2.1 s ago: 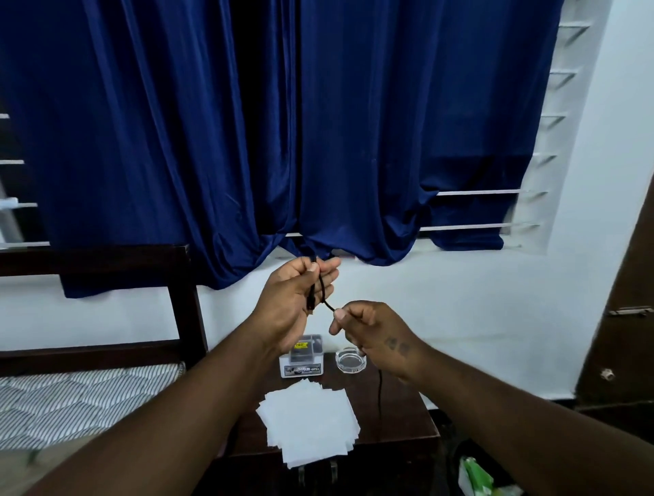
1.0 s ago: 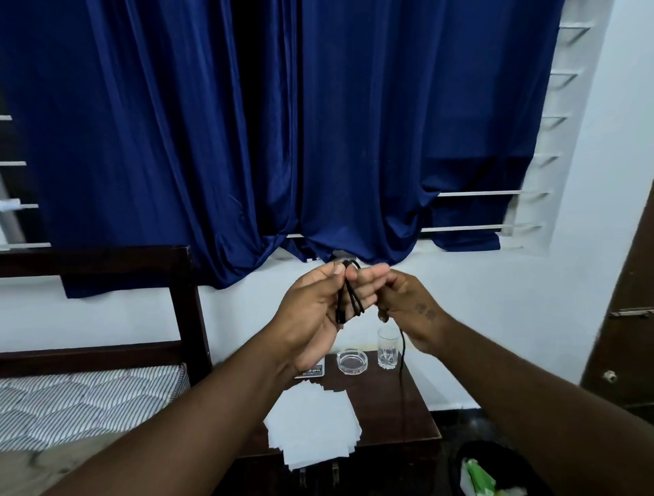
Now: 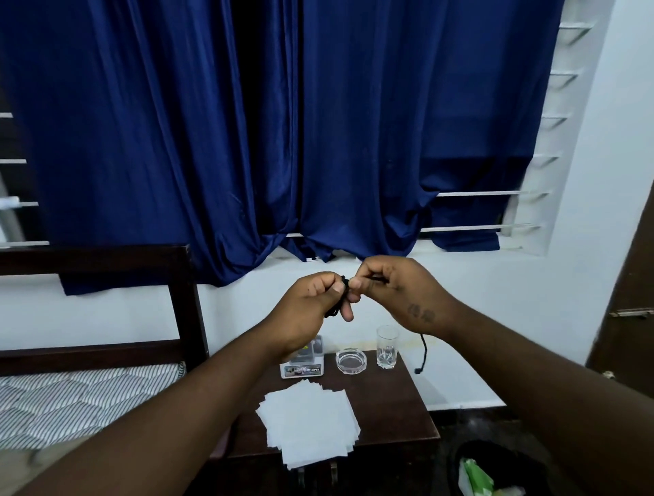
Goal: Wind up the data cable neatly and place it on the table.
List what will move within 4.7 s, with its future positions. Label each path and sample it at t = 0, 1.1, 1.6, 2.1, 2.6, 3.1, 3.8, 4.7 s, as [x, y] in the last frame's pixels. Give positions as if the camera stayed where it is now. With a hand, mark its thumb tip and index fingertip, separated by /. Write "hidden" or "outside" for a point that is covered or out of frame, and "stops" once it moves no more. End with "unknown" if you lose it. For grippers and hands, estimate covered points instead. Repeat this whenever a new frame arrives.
black data cable: [341, 295] [340, 301] [343, 310] [351, 301] [342, 299] [340, 300] [342, 305] [353, 309]
left hand: [340, 281]/[357, 298] [341, 286]/[350, 304] [348, 285]/[361, 305] [341, 264]/[346, 293] [326, 263]/[331, 290] [324, 267]/[329, 295] [329, 269]/[331, 299] [336, 276]/[342, 304]
right hand: [349, 282]/[358, 293] [346, 309]/[352, 322] [361, 283]/[366, 291] [362, 289]/[353, 292] [350, 310]/[339, 291] [368, 287]/[360, 283] [353, 295]/[346, 297] [340, 305]/[367, 282]

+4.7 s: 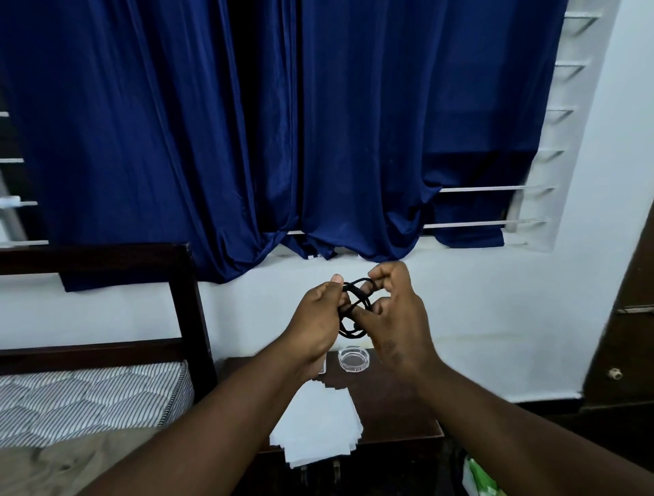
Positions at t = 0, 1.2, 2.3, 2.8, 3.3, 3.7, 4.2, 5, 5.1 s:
black data cable: [354, 308] [345, 299] [352, 297] [344, 295] [347, 301] [350, 301] [344, 299] [335, 299] [338, 304]
left hand: [337, 274]/[343, 302] [325, 268]/[340, 289] [332, 267]/[361, 287] [318, 264]/[340, 290] [322, 270]/[344, 284] [329, 272]/[341, 291] [324, 271]/[336, 290] [299, 267]/[329, 281] [317, 264]/[326, 259]
right hand: [341, 303]/[368, 280] [362, 303]/[362, 316] [355, 301]/[367, 294] [351, 300]/[351, 291] [344, 311]/[354, 304] [348, 309]/[349, 319] [351, 306]/[346, 316] [337, 304]/[335, 302] [339, 309]/[337, 307]

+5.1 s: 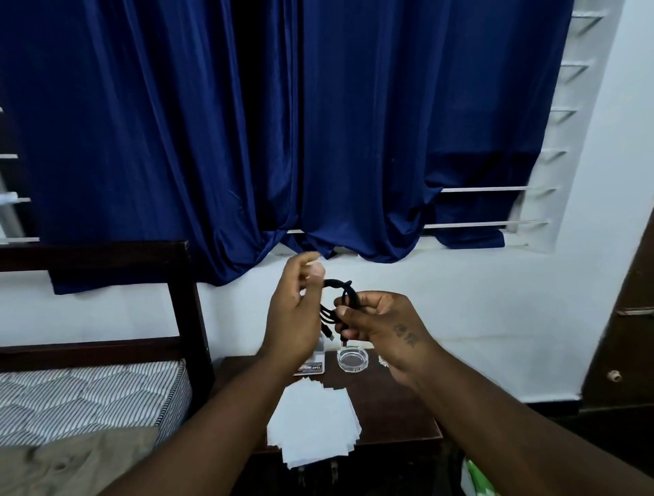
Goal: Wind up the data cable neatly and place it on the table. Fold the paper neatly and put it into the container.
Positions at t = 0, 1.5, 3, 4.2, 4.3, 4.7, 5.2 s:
black data cable: [337, 305] [270, 352] [239, 371] stops
left hand: [317, 264]/[326, 258] [264, 363]/[267, 362] [233, 368]/[226, 369] [303, 393]/[295, 390] [307, 404]/[297, 400] [321, 423]/[307, 406] [321, 423]/[309, 410]
right hand: [338, 310]/[336, 308] [274, 360]/[281, 358] [238, 372]/[251, 370] [307, 388]/[319, 386] [317, 399]/[331, 394] [325, 418]/[336, 401] [317, 411]/[327, 399]

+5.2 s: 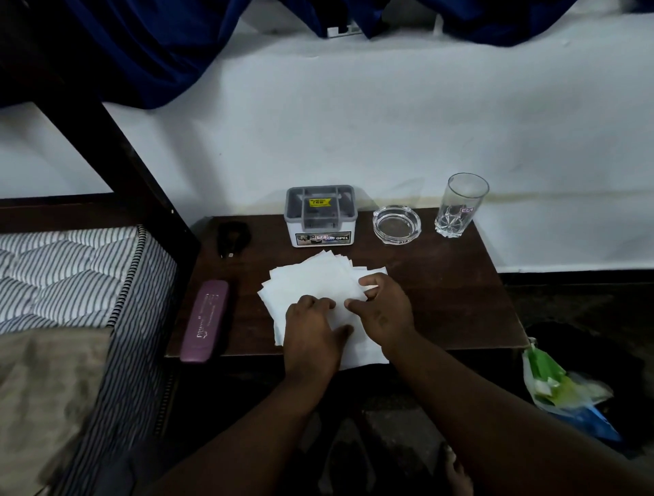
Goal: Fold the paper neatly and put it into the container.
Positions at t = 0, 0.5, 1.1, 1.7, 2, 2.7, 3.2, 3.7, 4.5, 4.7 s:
stack of white paper napkins: [325, 305] [328, 306] [332, 307] [335, 310] [337, 308] [331, 311] [334, 315] [334, 324] stops
left hand: [350, 322]/[333, 302] [330, 320]/[330, 319] [344, 341]/[353, 328] [337, 329]/[314, 293] [336, 331]/[318, 301] [336, 324]/[304, 291] [318, 308]/[290, 295] [311, 321]/[297, 307] stops
right hand: [345, 303]/[360, 287] [357, 283]/[365, 280] [356, 302]/[359, 294] [371, 305]/[383, 290] [371, 305]/[386, 279] [353, 310]/[351, 299] [352, 312]/[358, 297] [352, 307]/[376, 285] [345, 307]/[367, 284] [350, 307]/[362, 291]

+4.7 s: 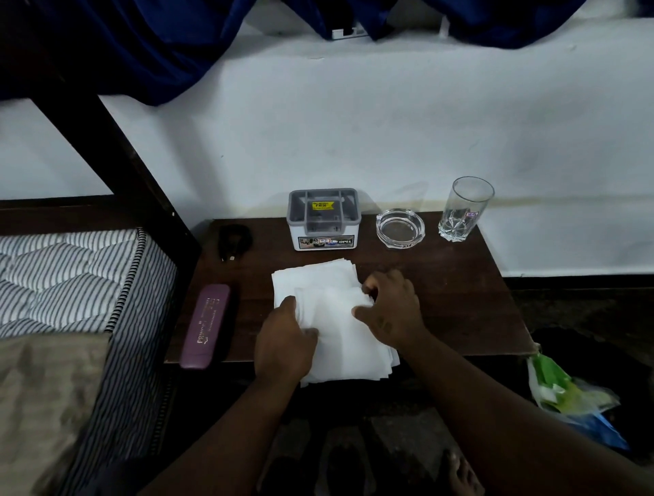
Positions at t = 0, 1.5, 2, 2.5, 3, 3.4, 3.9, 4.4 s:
stack of white paper napkins: [338, 331] [348, 332] [361, 323] [366, 307] [349, 303] [340, 302] [336, 303] [346, 312]
white paper napkin: hidden [342, 265] [348, 253] [331, 221] [345, 130] [364, 231] [337, 295] hidden
left hand: [315, 325]/[298, 307] [336, 320]/[332, 302] [345, 318]/[346, 294] [343, 299]/[348, 275] [326, 293]/[331, 275] [318, 288]/[325, 271] [304, 283]/[315, 273] [315, 300]/[326, 289]
right hand: [354, 312]/[365, 296] [378, 265]/[364, 274] [379, 231]/[387, 251] [364, 171]/[369, 188] outside/[405, 22] [365, 199]/[373, 216] [355, 219]/[365, 226] [382, 286]/[365, 268]

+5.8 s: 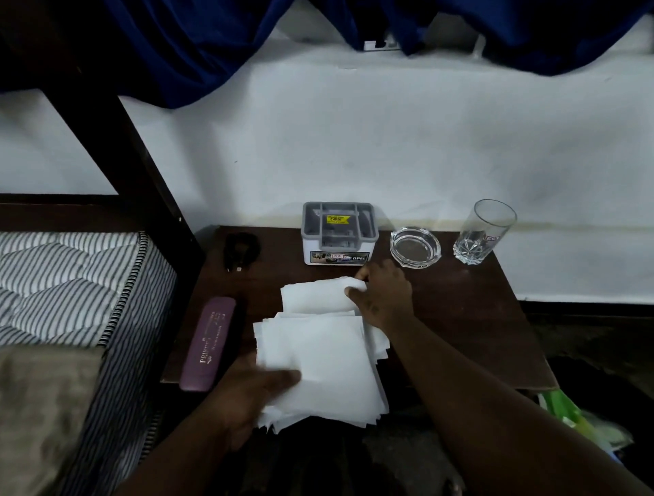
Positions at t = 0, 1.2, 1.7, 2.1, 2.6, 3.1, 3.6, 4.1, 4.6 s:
stack of white paper napkins: [320, 369] [320, 357] [339, 346] [346, 352] [345, 353] [332, 368] [321, 377] [322, 373] [322, 361]
white paper napkin: [327, 301] [354, 273] [394, 249] [347, 342] hidden hidden hidden hidden hidden
white paper napkin: hidden [291, 318] [291, 318] [291, 318] [291, 318] [291, 318] [322, 313] [323, 311] [358, 290]
left hand: [298, 382]/[299, 360] [299, 372]/[300, 351] [314, 354]/[316, 330] [314, 362]/[327, 337] [312, 366]/[327, 345] [308, 383]/[308, 367] [296, 391]/[296, 374] [296, 386]/[295, 370] [298, 375]/[298, 358]
right hand: [347, 291]/[358, 282] [375, 233]/[371, 216] [425, 200]/[438, 161] [367, 304]/[368, 271] [370, 333]/[375, 310] [361, 345]/[360, 345] [348, 307]/[370, 285] [361, 296]/[369, 290] [393, 264]/[414, 220]

